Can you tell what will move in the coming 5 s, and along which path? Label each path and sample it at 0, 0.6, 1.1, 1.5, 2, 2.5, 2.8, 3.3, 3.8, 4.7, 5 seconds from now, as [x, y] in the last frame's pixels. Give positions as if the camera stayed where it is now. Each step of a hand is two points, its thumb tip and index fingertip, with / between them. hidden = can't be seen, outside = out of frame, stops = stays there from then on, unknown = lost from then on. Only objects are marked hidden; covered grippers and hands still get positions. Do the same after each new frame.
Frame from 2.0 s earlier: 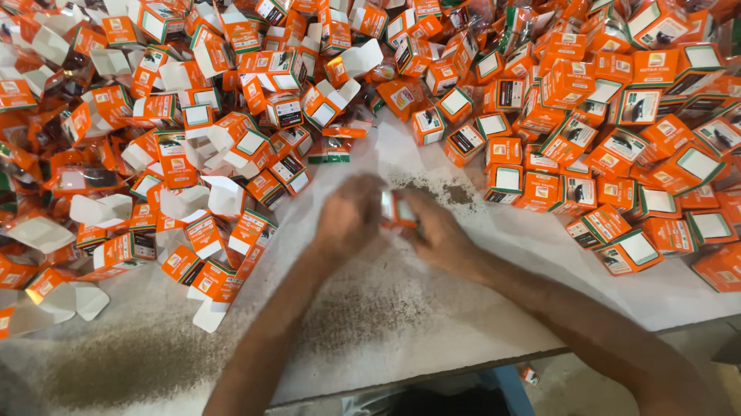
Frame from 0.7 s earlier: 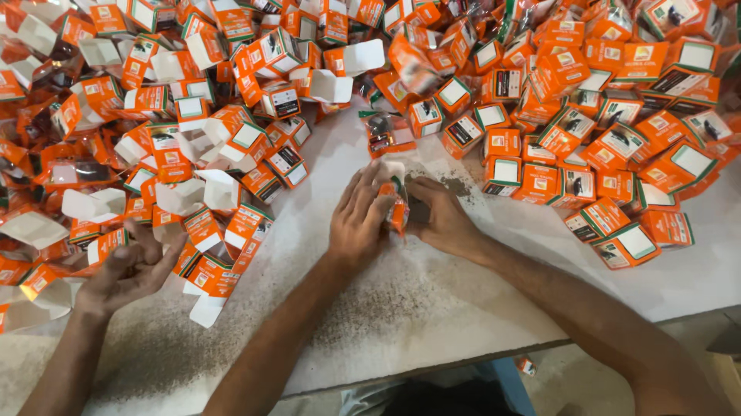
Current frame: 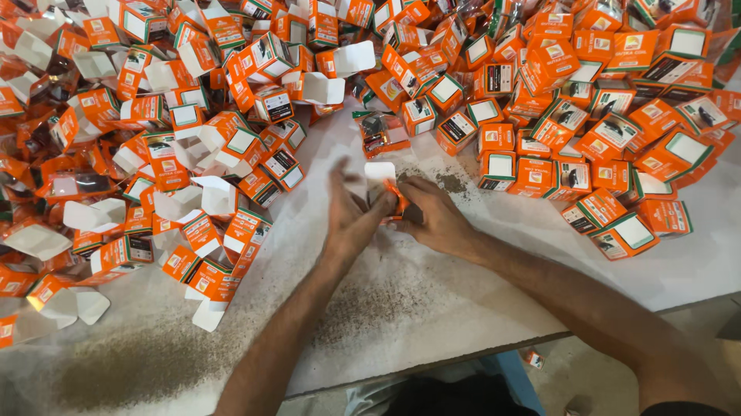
small orange carton: [387, 194] [390, 204] [391, 217] [379, 222] [377, 215] [491, 44] stops
small orange carton: [315, 88] [315, 88] [315, 88] [315, 88] [315, 88] [315, 88] [401, 112] [451, 142] [421, 183] [403, 201] [404, 210]
orange and clear plastic packet: [382, 133] [382, 133] [382, 133] [382, 133] [382, 133] [382, 133] [387, 127] [395, 117] [368, 150] [401, 206] [401, 218]
left hand: [389, 200]/[358, 171] [373, 202]/[386, 199] [386, 232]/[388, 204] [374, 241]/[374, 224] [365, 250]/[377, 223] [319, 102]/[319, 79] [401, 137]/[394, 127] [407, 135]/[412, 105] [386, 167]/[385, 143] [407, 230]/[409, 218] [410, 219]/[399, 202]
right hand: [388, 228]/[389, 192] [396, 232]/[395, 197] [393, 241]/[406, 208] [383, 243]/[395, 205] [381, 237]/[376, 197] [419, 175]/[441, 127] [415, 192]/[437, 134] [444, 172]/[468, 127] [432, 207]/[434, 168] [419, 229]/[413, 190] [416, 240]/[411, 200]

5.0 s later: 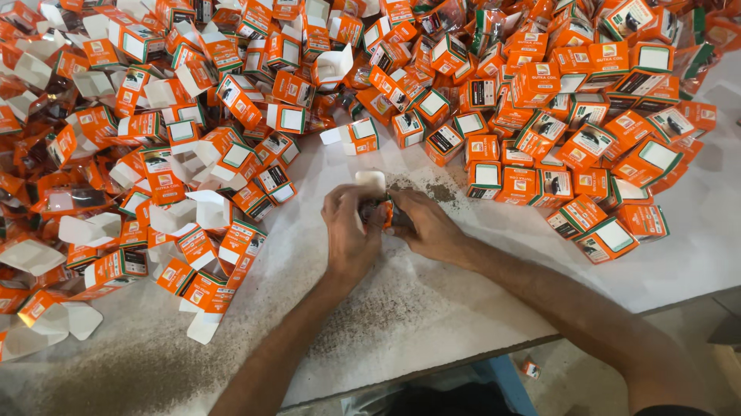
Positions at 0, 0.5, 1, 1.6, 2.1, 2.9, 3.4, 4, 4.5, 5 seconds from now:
small orange carton: [375, 203] [371, 212] [370, 208] [374, 214] [383, 207] outside hidden hidden hidden hidden
small orange carton: [358, 136] [358, 136] [358, 136] [358, 136] [358, 136] [379, 145] [393, 171] [390, 198] [379, 188] [372, 200]
orange and clear plastic packet: hidden hidden hidden hidden hidden hidden [348, 91] [376, 199] [382, 201] [369, 205]
left hand: [381, 211]/[369, 195] [380, 213]/[374, 205] [361, 203]/[368, 202] [360, 210]/[365, 191] [379, 222]/[376, 210] [353, 146]/[365, 129] [344, 116]/[340, 66] [378, 210]/[374, 202] [386, 227]/[385, 193] [372, 208]/[368, 198]
right hand: [389, 232]/[383, 195] [388, 239]/[390, 188] [396, 231]/[380, 199] [389, 229]/[384, 203] [391, 225]/[395, 197] [390, 183]/[398, 131] [394, 188]/[400, 153] [395, 223]/[395, 192] [385, 229]/[389, 190] [377, 234]/[379, 191]

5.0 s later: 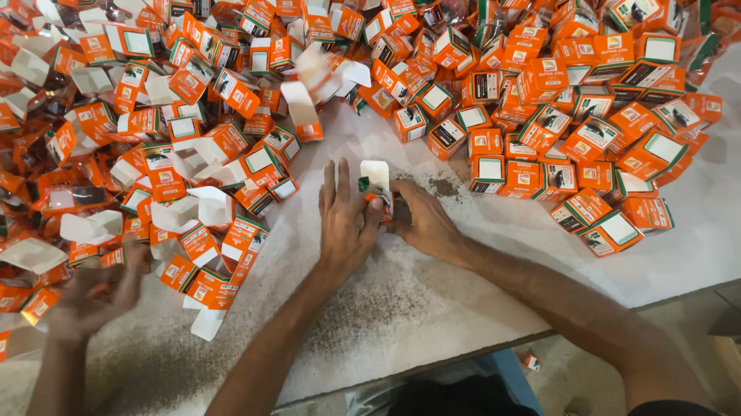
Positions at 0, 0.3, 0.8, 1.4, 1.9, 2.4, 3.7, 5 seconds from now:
small orange carton: [376, 194] [373, 194] [371, 202] [365, 205] [374, 205] [373, 210] hidden hidden
orange and clear plastic packet: [374, 199] [366, 197] [366, 201] [359, 206] hidden hidden hidden hidden
small orange carton: [318, 72] [318, 72] [318, 72] [318, 72] [318, 72] [318, 72] [398, 159] [374, 173]
left hand: [377, 202]/[373, 192] [367, 197]/[337, 170] [370, 197]/[362, 194] [364, 200]/[365, 193] [371, 199]/[374, 196] [376, 224]/[368, 204] [391, 167]/[385, 143] [380, 210]/[384, 182]
right hand: [382, 228]/[384, 185] [373, 232]/[378, 193] [372, 232]/[375, 191] [371, 234]/[369, 200] [376, 229]/[387, 202] [380, 226]/[390, 192] [391, 183]/[411, 128] [386, 218]/[388, 190]

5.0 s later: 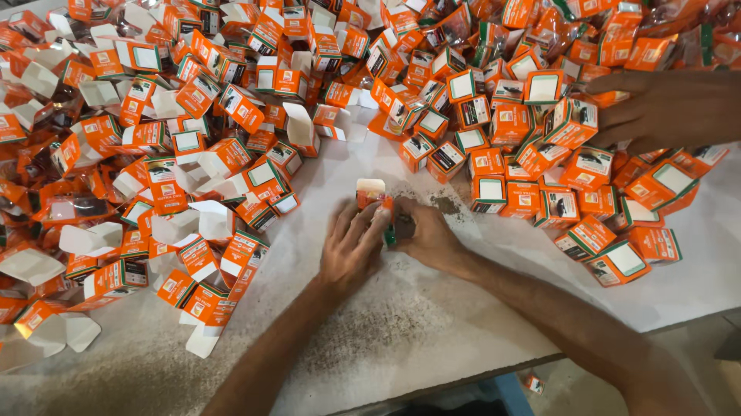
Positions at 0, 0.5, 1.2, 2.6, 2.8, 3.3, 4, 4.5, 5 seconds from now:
small orange carton: [373, 199] [369, 211] [367, 222] [383, 230] [383, 227] [537, 125] stops
orange and clear plastic packet: [388, 220] [377, 229] [363, 227] hidden hidden hidden hidden hidden hidden
small orange carton: hidden hidden hidden hidden hidden [402, 162] [402, 196] [406, 207] [391, 207]
orange and clear plastic packet: hidden hidden hidden hidden hidden hidden [402, 102] [367, 176] [404, 221]
left hand: [378, 238]/[382, 211] [379, 238]/[372, 219] [370, 224]/[362, 214] [371, 264]/[376, 252] [372, 255]/[378, 234] [417, 113]/[402, 78] [420, 114]/[408, 87] [369, 189]/[362, 167] [402, 236]/[400, 214]
right hand: [384, 244]/[387, 216] [376, 250]/[381, 213] [376, 254]/[378, 217] [385, 250]/[380, 210] [395, 244]/[377, 209] [404, 196]/[415, 159] [399, 218]/[407, 181] [415, 237]/[416, 197] [399, 249]/[406, 218]

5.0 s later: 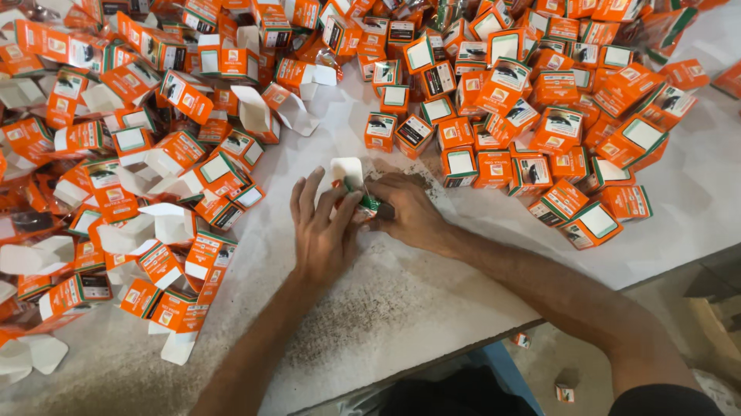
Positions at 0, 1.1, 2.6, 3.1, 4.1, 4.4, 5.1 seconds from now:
small orange carton: [350, 188] [341, 205] [362, 169] hidden hidden hidden hidden
orange and clear plastic packet: [362, 203] [339, 209] hidden hidden hidden hidden hidden
small orange carton: [208, 257] [208, 257] [208, 257] [355, 225] [353, 204] [354, 218] [353, 206]
orange and clear plastic packet: hidden hidden hidden hidden [208, 99] [310, 212] [357, 223]
left hand: [362, 219]/[357, 196] [316, 194]/[336, 203] [315, 213]/[305, 191] [343, 230]/[338, 211] [222, 89]/[200, 90] [318, 216]/[292, 207] [350, 227]/[354, 210]
right hand: [364, 232]/[367, 199] [360, 232]/[348, 203] [373, 185]/[360, 157] [346, 251]/[338, 186] [352, 225]/[351, 186] [348, 246]/[349, 213] [356, 247]/[349, 204]

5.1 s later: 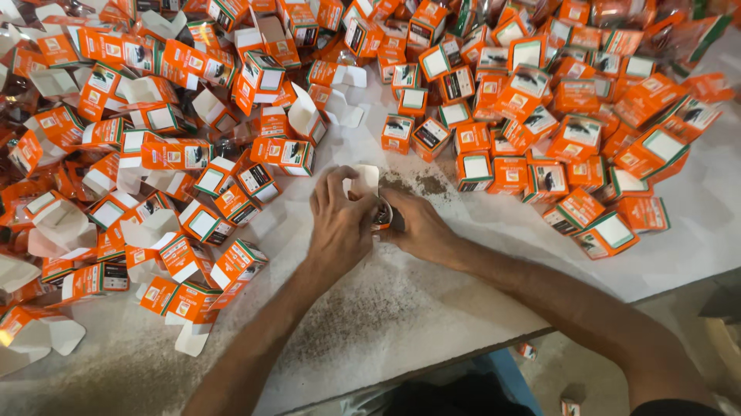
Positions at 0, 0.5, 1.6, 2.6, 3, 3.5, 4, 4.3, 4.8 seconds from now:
small orange carton: [370, 201] [364, 210] [372, 215] [459, 44] stops
small orange carton: hidden hidden [368, 105] [373, 87] [364, 187] [362, 195] [351, 195] [351, 195] [350, 204]
orange and clear plastic packet: hidden hidden hidden hidden hidden [227, 125] [360, 211] [368, 204] [355, 211]
left hand: [371, 217]/[376, 200] [366, 206]/[365, 197] [369, 227]/[366, 213] [381, 112]/[363, 84] [254, 134]/[248, 114] [224, 118]/[214, 112] [359, 224]/[355, 207] [361, 220]/[360, 193] [353, 212]/[338, 191]
right hand: [375, 238]/[371, 195] [377, 237]/[375, 195] [375, 236]/[385, 201] [394, 185]/[409, 137] [376, 212]/[378, 173] [371, 220]/[371, 180] [368, 228]/[361, 192] [369, 232]/[359, 193] [369, 235]/[359, 193]

